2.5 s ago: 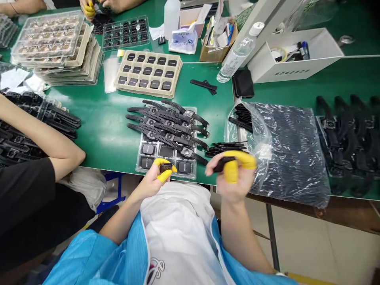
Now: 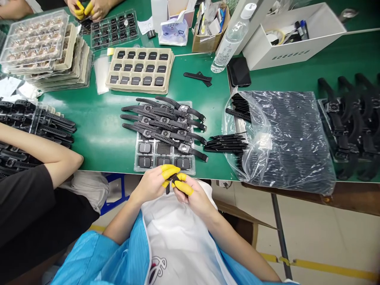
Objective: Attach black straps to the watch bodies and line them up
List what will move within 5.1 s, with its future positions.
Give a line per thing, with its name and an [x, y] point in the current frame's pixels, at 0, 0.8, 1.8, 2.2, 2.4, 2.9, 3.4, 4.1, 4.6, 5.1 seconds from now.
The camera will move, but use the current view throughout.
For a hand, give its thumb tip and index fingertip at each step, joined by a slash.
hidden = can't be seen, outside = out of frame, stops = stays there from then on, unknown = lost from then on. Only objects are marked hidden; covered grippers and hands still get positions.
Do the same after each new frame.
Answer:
black watch body: [173, 177] [175, 177] [174, 181] [173, 181] [172, 180] [170, 178] [161, 151] [165, 148] stops
black watch body: [145, 147] [145, 147] [145, 147] [145, 147] [145, 147] [145, 147] hidden hidden [151, 161] [170, 178]
black perforated strap: [168, 188] hidden hidden hidden hidden hidden [143, 143] [147, 141] stops
black buckle strap: [178, 183] [179, 181] hidden hidden hidden [180, 184] [176, 156] [179, 154] stops
black perforated strap: hidden hidden hidden hidden hidden hidden hidden [214, 141] [198, 170] [178, 189]
left hand: [167, 179]/[179, 170] [172, 183]/[182, 171] [170, 186]/[180, 177] [170, 185]/[181, 174] [171, 188]/[178, 176] [167, 184]/[176, 168] [141, 145]/[147, 147] [144, 152]/[143, 152] [154, 163]/[155, 157] [166, 182]/[177, 173]
right hand: [176, 180]/[178, 185] [177, 179]/[180, 186] [176, 182]/[176, 187] [176, 180]/[176, 186] [173, 181]/[177, 188] [170, 185]/[173, 183] [180, 157]/[180, 155] [216, 138]/[216, 135] [198, 161]/[196, 161] [175, 182]/[173, 188]

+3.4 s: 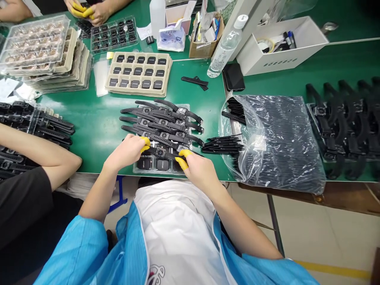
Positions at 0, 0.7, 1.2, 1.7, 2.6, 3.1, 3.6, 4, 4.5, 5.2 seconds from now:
black watch body: hidden hidden [150, 162] [169, 179] [171, 179] [160, 179] [157, 171] [169, 182] [171, 180] hidden
black perforated strap: hidden [211, 142] [197, 170] [177, 189] [179, 189] [172, 185] [165, 186] [168, 194] hidden hidden
left hand: [140, 146]/[147, 148] [143, 154]/[143, 153] [153, 164]/[154, 158] [165, 183]/[176, 174] [172, 188]/[180, 175] [165, 185]/[164, 178] [160, 175]/[165, 164] [165, 184]/[177, 174] [169, 187]/[181, 173] [172, 189]/[177, 177]
right hand: [179, 158]/[178, 157] [214, 140]/[213, 137] [197, 162]/[195, 162] [174, 183]/[172, 189] [176, 181]/[177, 189] [174, 183]/[175, 195] [174, 180]/[174, 185] [172, 184]/[175, 191] [175, 181]/[177, 188] [172, 181]/[172, 187]

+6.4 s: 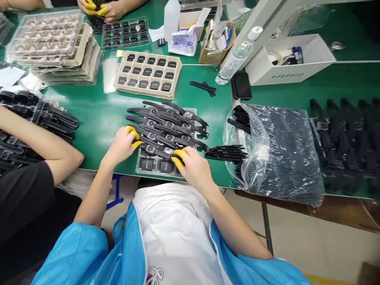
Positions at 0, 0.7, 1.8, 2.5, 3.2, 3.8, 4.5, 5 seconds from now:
black watch body: hidden hidden [177, 175] [181, 180] [175, 177] [139, 157] [178, 180] [177, 184]
black perforated strap: hidden [229, 149] [186, 188] [190, 189] [191, 193] [160, 177] [175, 192] [173, 179]
left hand: [140, 141]/[139, 140] [185, 173]/[182, 174] [175, 181]/[183, 171] [176, 186]/[189, 174] [176, 183]/[181, 169] [147, 157]/[142, 154] [173, 183]/[185, 173] [175, 190]/[184, 181]
right hand: [176, 157]/[175, 153] [233, 142]/[240, 144] [184, 187]/[179, 189] [186, 184]/[183, 190] [188, 183]/[182, 186] [183, 186]/[183, 191] [181, 184]/[183, 190] [178, 186]/[178, 191]

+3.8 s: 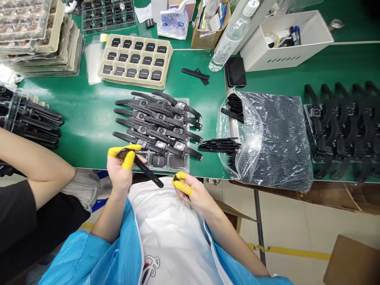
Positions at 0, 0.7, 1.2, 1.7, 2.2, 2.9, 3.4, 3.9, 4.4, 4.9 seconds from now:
black watch body: [125, 154] [167, 176] [167, 179] [174, 169] [179, 161] stops
black watch body: [158, 161] [158, 161] [158, 161] [158, 161] hidden hidden [146, 162] [168, 174] stops
black perforated strap: [149, 173] [164, 188] [163, 174] [162, 162] [162, 153] stops
black buckle strap: [177, 179] [175, 182] [177, 179] [178, 176] [196, 167] stops
black perforated strap: hidden hidden hidden hidden hidden [221, 142] [259, 143] [175, 185] [176, 182] [176, 187]
left hand: [134, 153]/[129, 150] [163, 178]/[175, 167] [166, 185]/[175, 175] [148, 167]/[154, 163] [161, 150]/[161, 151] [162, 162]/[157, 166] [148, 165]/[150, 160] [164, 177]/[178, 168] [165, 181]/[178, 166] [164, 184]/[176, 171]
right hand: [174, 181]/[174, 185] [171, 178]/[173, 184] [169, 180]/[170, 185] [182, 180]/[179, 181] [199, 167]/[198, 167] [225, 135]/[233, 138] [276, 134]/[273, 136] [171, 182]/[169, 187] [174, 177]/[174, 183] [171, 180]/[169, 186]

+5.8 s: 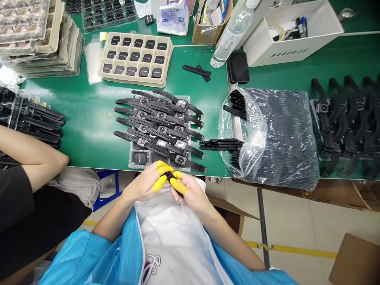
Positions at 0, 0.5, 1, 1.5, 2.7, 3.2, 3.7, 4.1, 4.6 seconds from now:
black watch body: [168, 174] [153, 168] [141, 156] [166, 175] [155, 171] [158, 159] stops
black watch body: [140, 158] [140, 158] [140, 158] [140, 158] [140, 158] hidden hidden hidden [161, 166]
black perforated strap: [178, 188] [166, 177] [157, 177] [163, 188] hidden [139, 151] stops
black buckle strap: hidden hidden [178, 175] [174, 180] [172, 180] [172, 163] [173, 165] [173, 165] hidden
black perforated strap: hidden hidden hidden hidden hidden hidden [220, 143] [223, 138] [189, 176]
left hand: [164, 178]/[176, 171] [156, 170]/[153, 165] [147, 157]/[145, 149] [162, 177]/[174, 167] [143, 169]/[151, 163] [142, 152]/[149, 154] [139, 162]/[137, 163] [137, 160]/[137, 163] [164, 171]/[170, 162]
right hand: [171, 179]/[168, 183] [170, 179]/[168, 188] [173, 176]/[173, 179] [170, 177]/[172, 183] [173, 184]/[174, 186] [179, 167]/[178, 165] [230, 137]/[237, 140] [230, 135]/[239, 134] [190, 168]/[184, 171]

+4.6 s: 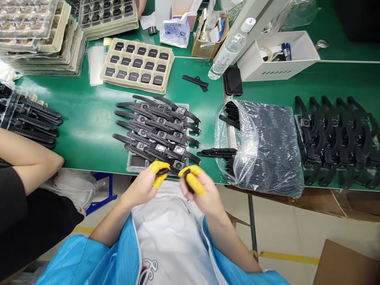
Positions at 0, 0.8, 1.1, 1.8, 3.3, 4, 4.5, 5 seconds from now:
black watch body: [163, 171] [169, 181] [169, 181] [166, 182] [166, 185] [160, 181] [138, 165] [139, 162]
black perforated strap: [188, 181] [176, 190] [176, 193] [176, 196] hidden hidden [116, 157] [121, 154]
black buckle strap: hidden hidden hidden hidden [172, 190] [173, 188] [151, 169] [154, 168]
left hand: [163, 176]/[169, 167] [164, 187]/[177, 173] [165, 187]/[175, 176] [163, 189]/[174, 176] [163, 190]/[176, 176] [155, 185]/[164, 173] [129, 159]/[129, 163] [126, 167]/[123, 165]
right hand: [190, 174]/[184, 177] [174, 183]/[172, 188] [171, 183]/[172, 190] [170, 186]/[168, 189] [171, 183]/[171, 190] [164, 189]/[164, 188] [158, 171]/[156, 169] [161, 172]/[162, 170]

